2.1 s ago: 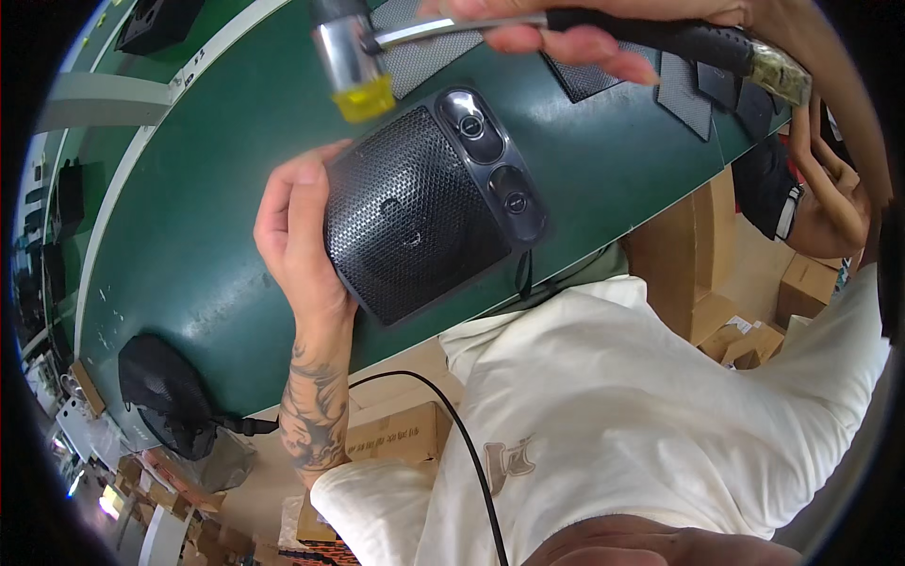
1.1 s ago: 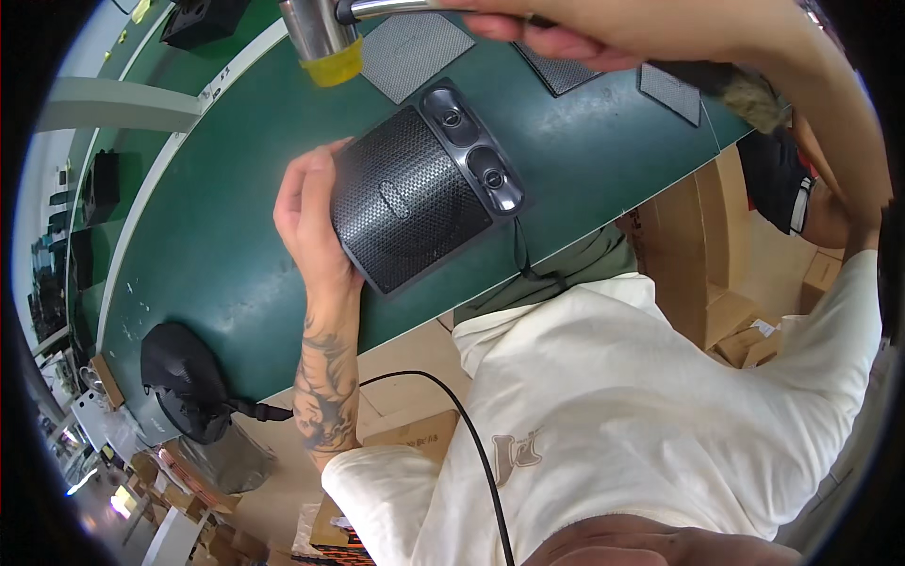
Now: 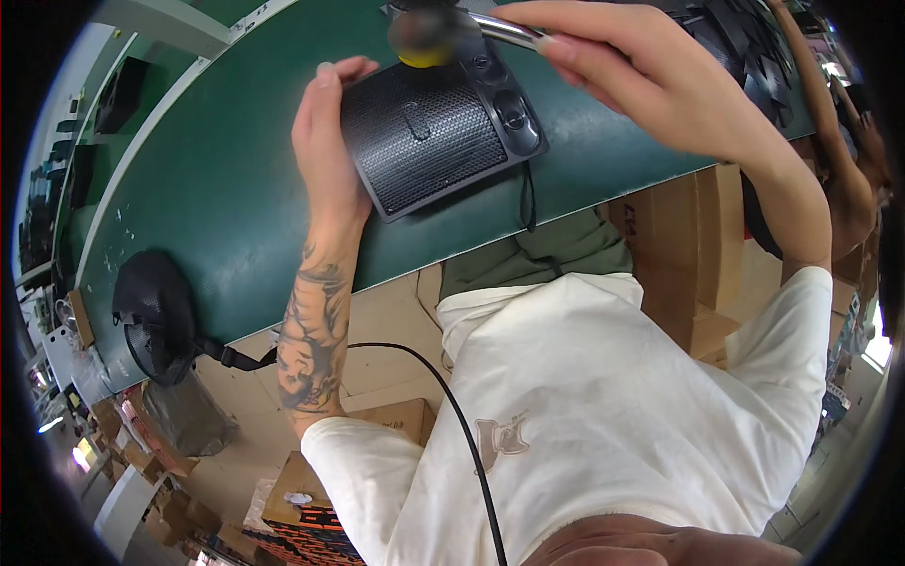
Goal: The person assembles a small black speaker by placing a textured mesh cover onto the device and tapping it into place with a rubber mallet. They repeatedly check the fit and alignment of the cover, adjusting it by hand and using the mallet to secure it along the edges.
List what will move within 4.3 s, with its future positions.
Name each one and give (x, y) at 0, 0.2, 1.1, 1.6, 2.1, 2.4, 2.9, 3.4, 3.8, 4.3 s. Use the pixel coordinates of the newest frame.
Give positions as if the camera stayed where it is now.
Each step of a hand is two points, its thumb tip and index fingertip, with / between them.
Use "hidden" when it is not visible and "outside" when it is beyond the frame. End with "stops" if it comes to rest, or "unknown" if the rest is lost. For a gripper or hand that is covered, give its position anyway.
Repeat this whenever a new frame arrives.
rubber mallet with yellow tip: (502, 30) (450, 4) (400, 44) (442, 18) (412, 87) (433, 68) (485, 112) (489, 89) (568, 173) (608, 152)
small black speaker: (438, 130) (438, 128) (469, 129) (456, 123) (467, 129) (472, 122) (476, 121) (449, 134) (424, 129) (412, 140)
left hand: (341, 73)/(356, 63) (372, 112)/(338, 77) (396, 113)/(371, 75) (390, 113)/(362, 77) (402, 166)/(355, 110) (323, 159)/(338, 111) (311, 155)/(342, 107) (319, 166)/(336, 120) (334, 175)/(323, 128) (403, 218)/(411, 128)
right hand: (559, 47)/(502, 17) (503, 9)/(452, 5) (433, 44)/(377, 34) (488, 19)/(432, 3) (465, 88)/(405, 68) (505, 89)/(419, 51) (552, 122)/(460, 91) (561, 129)/(466, 67) (610, 179)/(558, 147) (629, 165)/(618, 143)

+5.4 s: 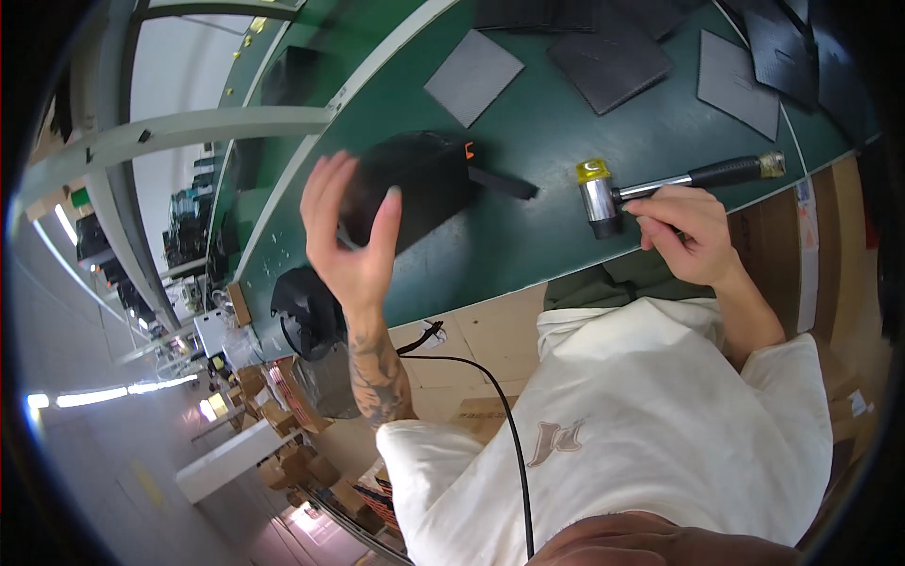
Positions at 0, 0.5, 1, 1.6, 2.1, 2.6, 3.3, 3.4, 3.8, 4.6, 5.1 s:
small black speaker: (407, 187) (393, 161) outside outside outside outside hidden hidden hidden hidden hidden
small black speaker: (290, 74) (290, 74) (290, 74) (290, 74) (328, 37) (311, 44) (436, 252) (453, 238) (487, 218) (494, 219) (456, 282)
black mesh speaker cover: (474, 78) (474, 78) (474, 78) (474, 78) (474, 78) (474, 78) (474, 78) (474, 78) (474, 78) (474, 79) (447, 207)
left hand: (394, 198)/(354, 163) (386, 167)/(340, 115) outside (289, 92)/(287, 31) (336, 59)/outside (307, 35)/(289, 12) (344, 199)/(389, 166) (358, 214)/(383, 175) (415, 218)/(404, 186) (420, 229)/(408, 197) (382, 237)/(326, 188)
right hand: (647, 220)/(632, 207) (639, 234)/(631, 219) (643, 237)/(632, 218) (679, 271)/(664, 250) (663, 254)/(650, 229) (640, 217)/(634, 202) (436, 280)/(437, 178) (456, 229)/(461, 146) (515, 162)/(502, 137) (503, 94)/(423, 59) (368, 159)/(411, 215)

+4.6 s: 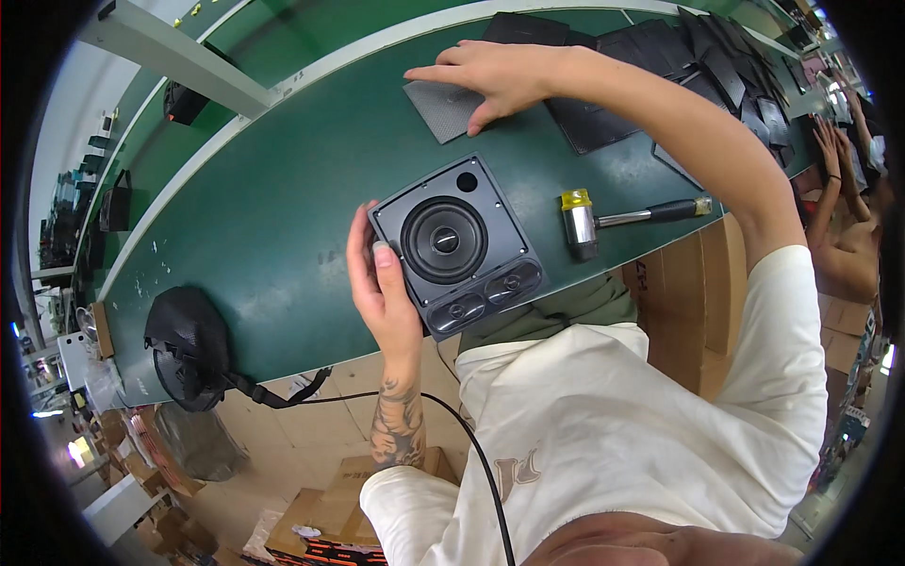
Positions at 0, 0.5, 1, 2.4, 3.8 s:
small black speaker: (455, 246) (472, 297) (472, 297) (472, 297) (463, 260)
black mesh speaker cover: (450, 103) (484, 205) (449, 221) (418, 241) (450, 238)
left hand: (380, 246)/(361, 210) (398, 229)/(315, 155) (423, 261)/(393, 199) (372, 235)/(372, 190) (400, 248)/(392, 237)
right hand: (476, 124)/(411, 68) (462, 113)/(429, 211) (507, 225)/(466, 188) (467, 300)/(377, 197) (475, 296)/(409, 241)

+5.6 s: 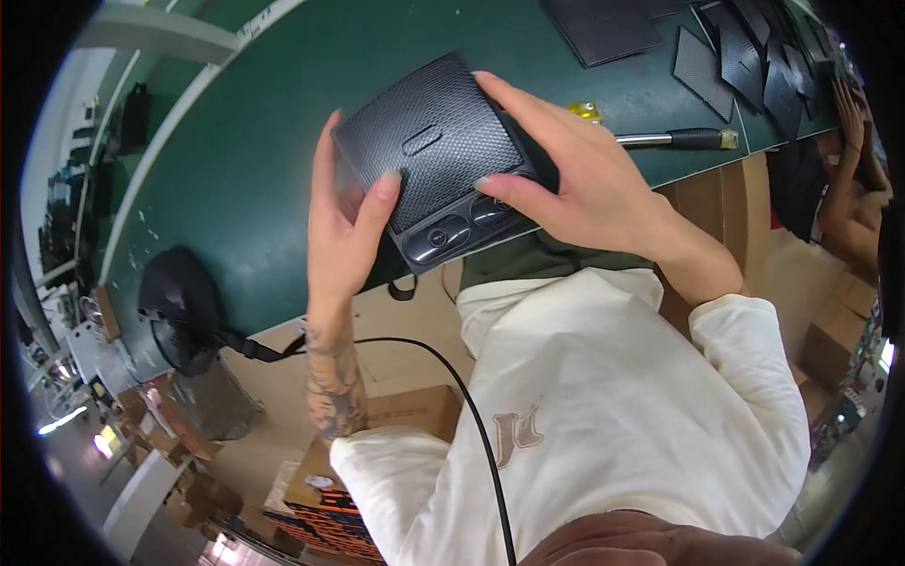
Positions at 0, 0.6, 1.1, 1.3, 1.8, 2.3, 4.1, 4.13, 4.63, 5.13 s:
rubber mallet with yellow tip: (651, 139) (651, 139) (651, 139) (651, 139) (651, 139) (651, 139) (282, 67) (284, 74) (318, 90) (352, 34)
small black speaker: (438, 167) (464, 101) (488, 104) (490, 118) (483, 113) (435, 137) (439, 127) (438, 129) (441, 145) (447, 112)
black mesh speaker cover: (426, 141) (475, 148) (497, 148) (498, 159) (496, 145) (413, 156) (428, 141) (428, 141) (438, 146) (437, 118)
left hand: (381, 175)/(323, 116) (438, 197)/(351, 138) (458, 159)/(349, 81) (452, 164)/(335, 82) (472, 166)/(362, 83) (311, 123)/(323, 100) (383, 144)/(354, 76) (386, 147)/(356, 76) (386, 147)/(364, 80) (384, 131)/(364, 81)
right hand: (491, 190)/(486, 82) (541, 127)/(498, 60) (524, 122)/(548, 13) (520, 153)/(538, 32) (517, 143)/(521, 33) (478, 65)/(467, 8) (420, 33)/(419, 20) (420, 37)/(419, 24) (402, 65)/(407, 55) (424, 28)/(424, 14)

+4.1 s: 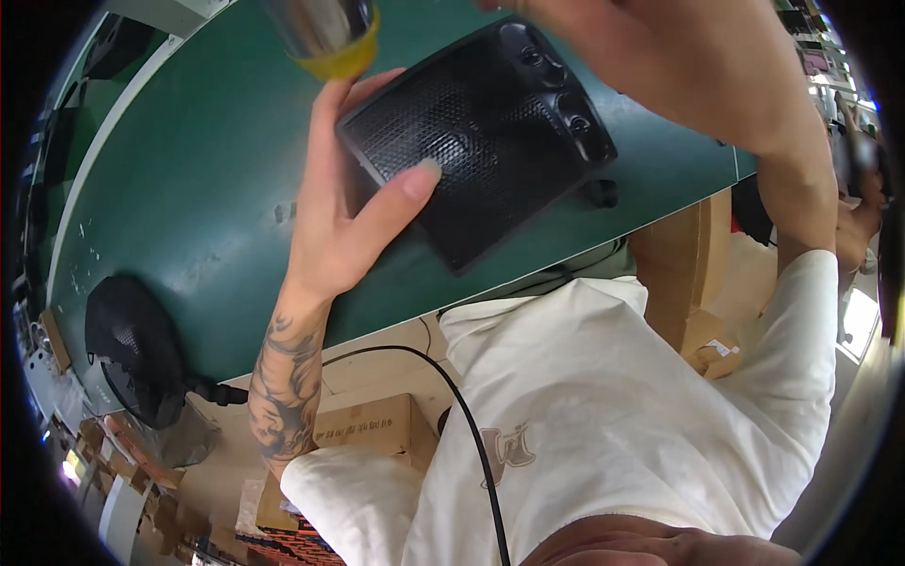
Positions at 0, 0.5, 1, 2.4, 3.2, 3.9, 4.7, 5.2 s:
rubber mallet with yellow tip: (332, 28) (394, 66) outside (554, 197) (600, 54) (680, 151) (676, 161) (676, 161)
small black speaker: (478, 141) (475, 159) (476, 119) (470, 107) (442, 121) (492, 117) (482, 23) hidden
black mesh speaker cover: (457, 153) (468, 159) (463, 124) (461, 104) (431, 127) (473, 135) outside hidden
left hand: (425, 159)/(379, 59) (429, 160)/(387, 66) (420, 138)/(378, 67) (359, 93)/(362, 66) (331, 111)/(343, 85) (444, 249)/(373, 111) (464, 92)/outside unknown
right hand: (538, 33)/(528, 15) (505, 62)/(502, 48) (544, 23)/(531, 3) (604, 197)/(588, 168) (634, 94)/(619, 54) (678, 159)/(684, 129) (620, 205)/(622, 195) (618, 209)/(622, 195)

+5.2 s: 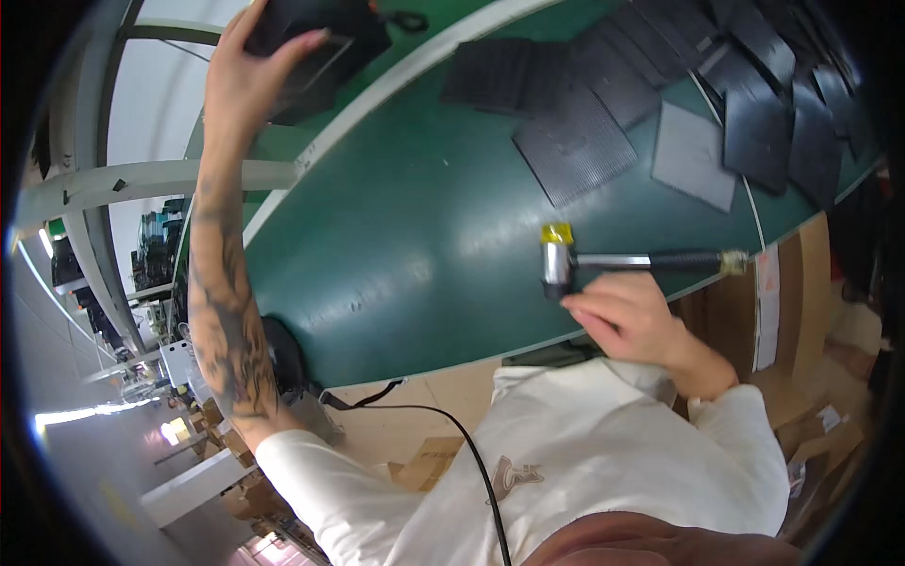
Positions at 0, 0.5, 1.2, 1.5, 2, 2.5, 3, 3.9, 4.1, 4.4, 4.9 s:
small black speaker: (318, 42) outside outside outside outside outside hidden hidden hidden hidden hidden
small black speaker: (276, 159) (276, 159) (299, 56) (359, 194) (414, 297) (419, 300) (419, 300) (377, 335) (375, 334) (414, 315) (413, 309)
black mesh speaker cover: (485, 72) (485, 72) (485, 72) (485, 72) (485, 72) (470, 71) (405, 148) (374, 335) (374, 333) (416, 283) (423, 279)
left hand: (322, 38)/outside (264, 55)/(258, 14) (277, 125)/(280, 32) (348, 249)/(323, 123) (418, 293)/(356, 219) (351, 303)/(351, 258) (369, 327)/(347, 289) (322, 310)/(352, 263) (317, 315)/(347, 258) (337, 294)/(336, 250) (375, 272)/(379, 231)
right hand: (578, 313)/(572, 303) (602, 340)/(587, 326) (582, 319)/(571, 301) (523, 326)/(516, 307) (459, 267)/(462, 263) (479, 88)/(474, 33) (444, 194)/(411, 104) (414, 369)/(359, 328) (418, 368)/(365, 326) (455, 316)/(389, 277) (460, 312)/(394, 278)

